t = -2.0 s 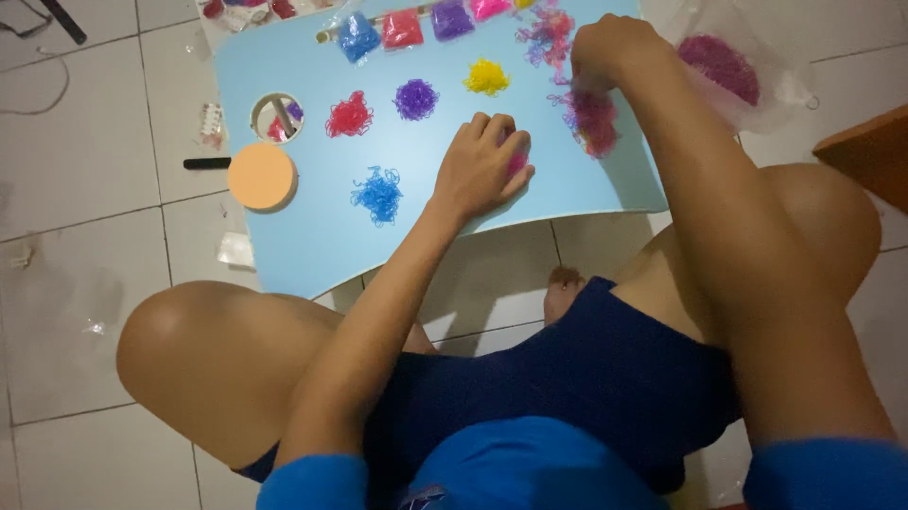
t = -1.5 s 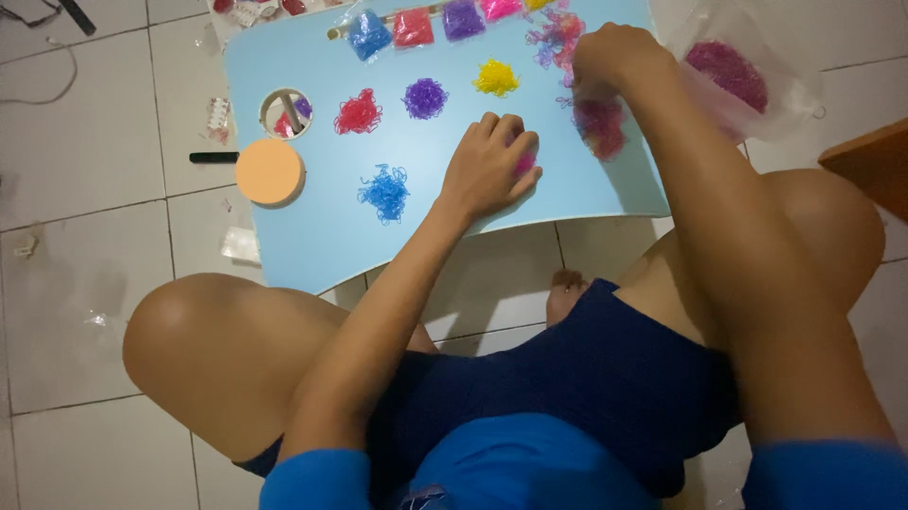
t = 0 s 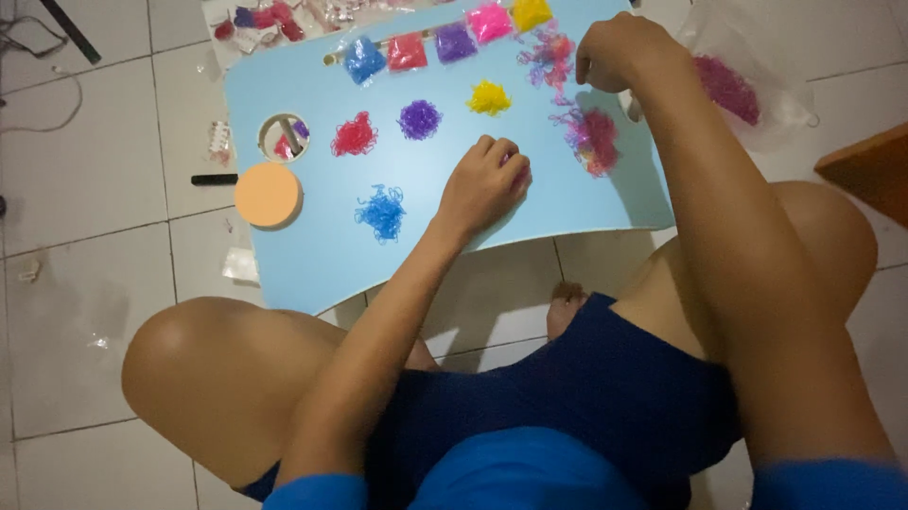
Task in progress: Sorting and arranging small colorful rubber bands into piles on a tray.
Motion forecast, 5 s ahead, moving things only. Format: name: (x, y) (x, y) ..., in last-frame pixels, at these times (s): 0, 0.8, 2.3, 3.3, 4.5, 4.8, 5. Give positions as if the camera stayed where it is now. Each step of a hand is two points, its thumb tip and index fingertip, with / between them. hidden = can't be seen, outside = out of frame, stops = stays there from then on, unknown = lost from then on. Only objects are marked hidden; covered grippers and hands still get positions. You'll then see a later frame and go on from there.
left hand: (521, 158)/(515, 170) (520, 167)/(519, 159) (409, 184)/(402, 172) (479, 132)/(472, 130) (437, 146)/(438, 144) (448, 181)/(453, 177) (444, 182)/(452, 180)
right hand: (609, 78)/(579, 80) (565, 118)/(559, 115) (578, 100)/(573, 87) (506, 124)/(505, 119) (594, 95)/(575, 87) (627, 89)/(614, 85) (628, 88)/(613, 82)

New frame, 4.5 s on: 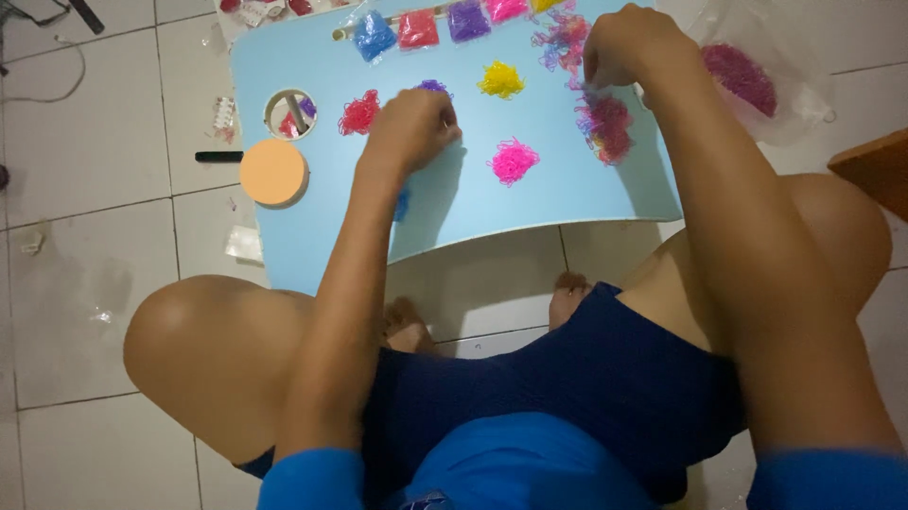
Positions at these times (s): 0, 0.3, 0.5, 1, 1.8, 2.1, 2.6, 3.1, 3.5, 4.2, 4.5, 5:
left hand: (446, 132)/(448, 130) (456, 168)/(462, 164) (452, 169)/(460, 167) (452, 167)/(461, 167) (451, 168)/(460, 168) (449, 166)/(460, 169) (448, 162)/(458, 166) (449, 168)/(461, 169) (449, 167)/(460, 166) (451, 163)/(461, 165) (453, 165)/(462, 165) (498, 96)/(497, 96)
right hand: (608, 84)/(590, 75) (643, 78)/(630, 74) (644, 78)/(628, 72) (593, 82)/(582, 74) (599, 60)/(582, 52) (587, 64)/(573, 59) (577, 57)/(576, 47) (570, 52)/(578, 58) (567, 51)/(564, 44) (571, 56)/(573, 58) (566, 56)/(565, 53) (509, 83)/(514, 86)

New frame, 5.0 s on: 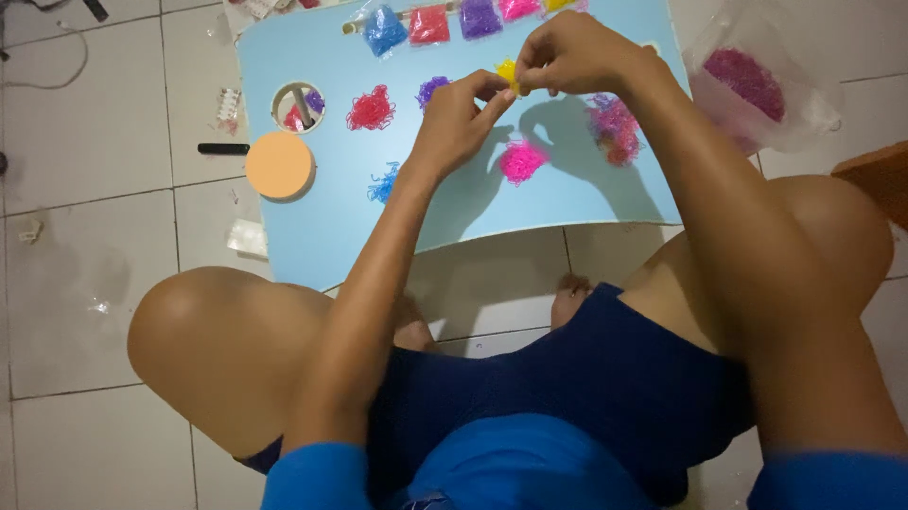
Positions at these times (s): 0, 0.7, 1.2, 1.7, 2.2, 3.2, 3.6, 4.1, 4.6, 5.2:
left hand: (511, 95)/(509, 94) (426, 86)/(425, 97) (517, 124)/(512, 111) (516, 185)/(541, 165) (488, 171)/(515, 127) (530, 175)/(533, 147) (531, 178)/(533, 147) (530, 181)/(529, 146) (533, 189)/(537, 124) (519, 204)/(528, 118)
right hand: (521, 81)/(526, 85) (551, 77)/(548, 69) (532, 62)/(525, 55) (601, 79)/(593, 72) (613, 98)/(603, 83) (604, 122)/(606, 95) (608, 135)/(605, 109) (588, 118)/(605, 111) (565, 111)/(568, 114) (560, 106)/(561, 106)

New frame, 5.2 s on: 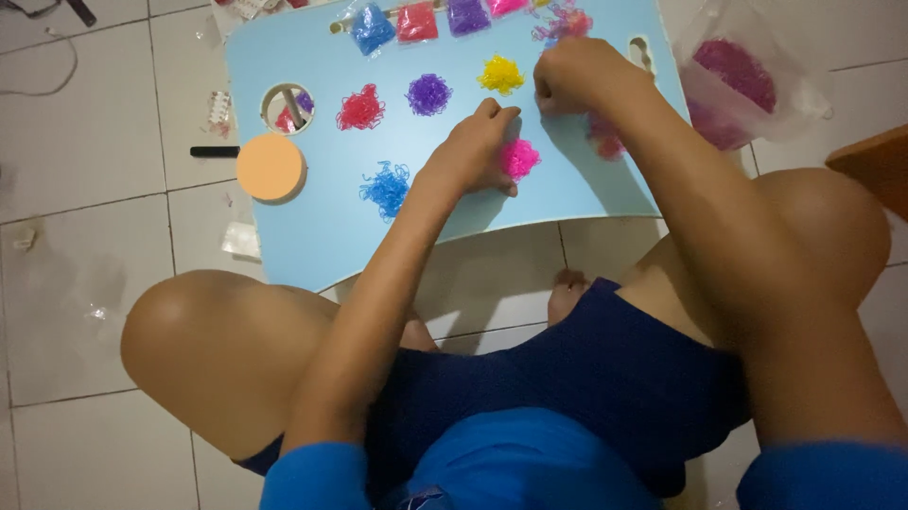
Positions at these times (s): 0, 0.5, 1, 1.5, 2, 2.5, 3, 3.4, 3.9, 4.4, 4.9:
left hand: (511, 199)/(517, 113) (503, 187)/(541, 121) (508, 169)/(537, 168) (508, 168)/(533, 170) (508, 171)/(533, 169) (510, 84)/(497, 74) (380, 129)/(399, 127) (368, 162)/(370, 163) (405, 201)/(406, 146) (383, 217)/(366, 145) (450, 193)/(443, 170)
right hand: (549, 100)/(550, 100) (581, 60)/(568, 57) (611, 63)/(580, 56) (575, 72)/(584, 58) (585, 58)/(588, 63) (503, 84)/(505, 93) (476, 83)/(472, 83) (530, 49)/(527, 43) (554, 34)/(552, 28) (593, 14)/(596, 4) (658, 116)/(654, 110)

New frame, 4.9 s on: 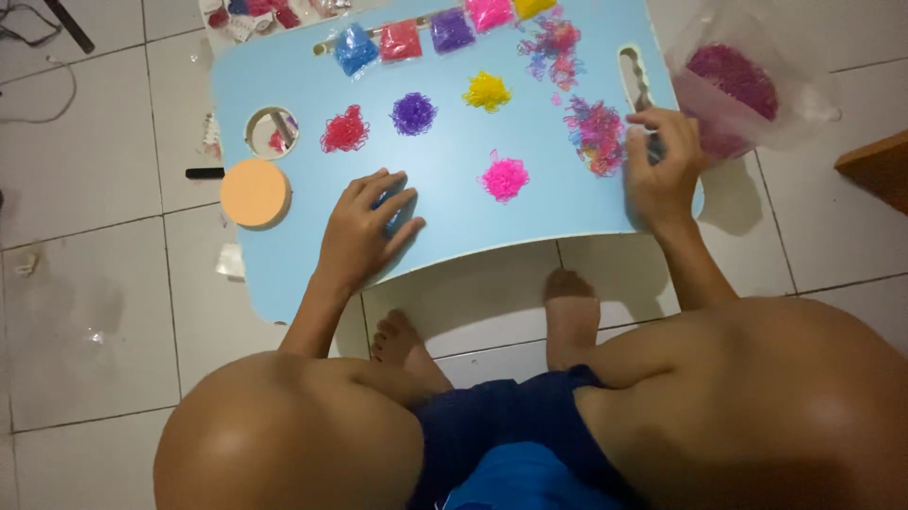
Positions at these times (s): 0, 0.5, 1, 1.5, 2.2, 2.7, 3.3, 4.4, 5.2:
light blue lap tray table: (443, 139) (443, 139) (431, 141) (432, 140) (423, 139) stops
left hand: (422, 219)/(414, 195) (372, 207)/(351, 178) (245, 253)/(190, 245) (246, 243)/(241, 252) (292, 184)/(271, 133) (317, 138)/(310, 119) (326, 141)/(316, 121) (435, 167)/(427, 157) (327, 109)/(317, 118)
right hand: (633, 129)/(628, 123) (626, 132)/(642, 114) (640, 133)/(660, 122) (646, 135)/(672, 122) (565, 137)/(548, 122) (580, 146)/(579, 133) (572, 155)/(576, 153) (441, 147)/(442, 154) (570, 85)/(561, 83)

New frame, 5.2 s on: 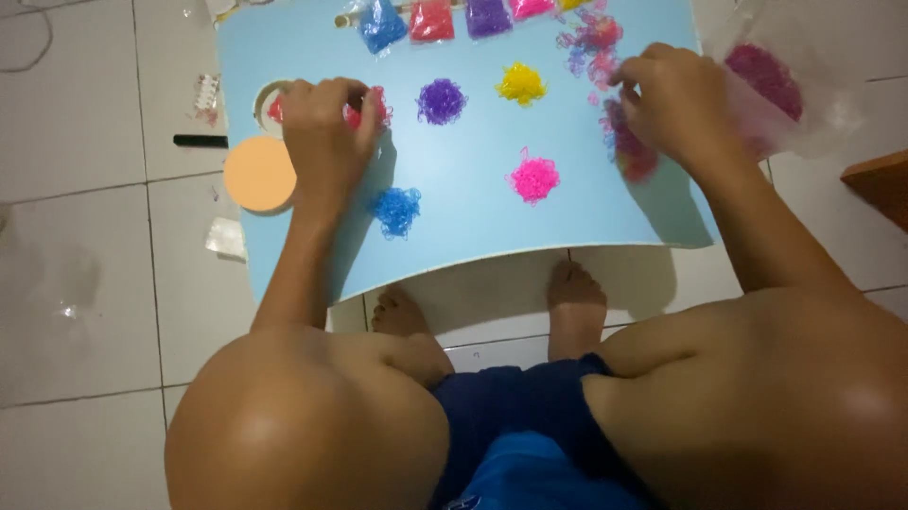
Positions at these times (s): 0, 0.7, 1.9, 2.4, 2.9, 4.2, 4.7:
left hand: (373, 88)/(361, 97) (365, 107)/(365, 111) (372, 105)/(365, 109) (369, 104)/(365, 107) (371, 106)/(365, 93) (370, 110)/(369, 103) (370, 114)/(371, 100)
right hand: (628, 91)/(618, 87) (621, 110)/(626, 105) (627, 102)/(623, 103) (627, 98)/(622, 92) (474, 101)/(471, 101) (603, 85)/(609, 82) (606, 88)/(612, 94)

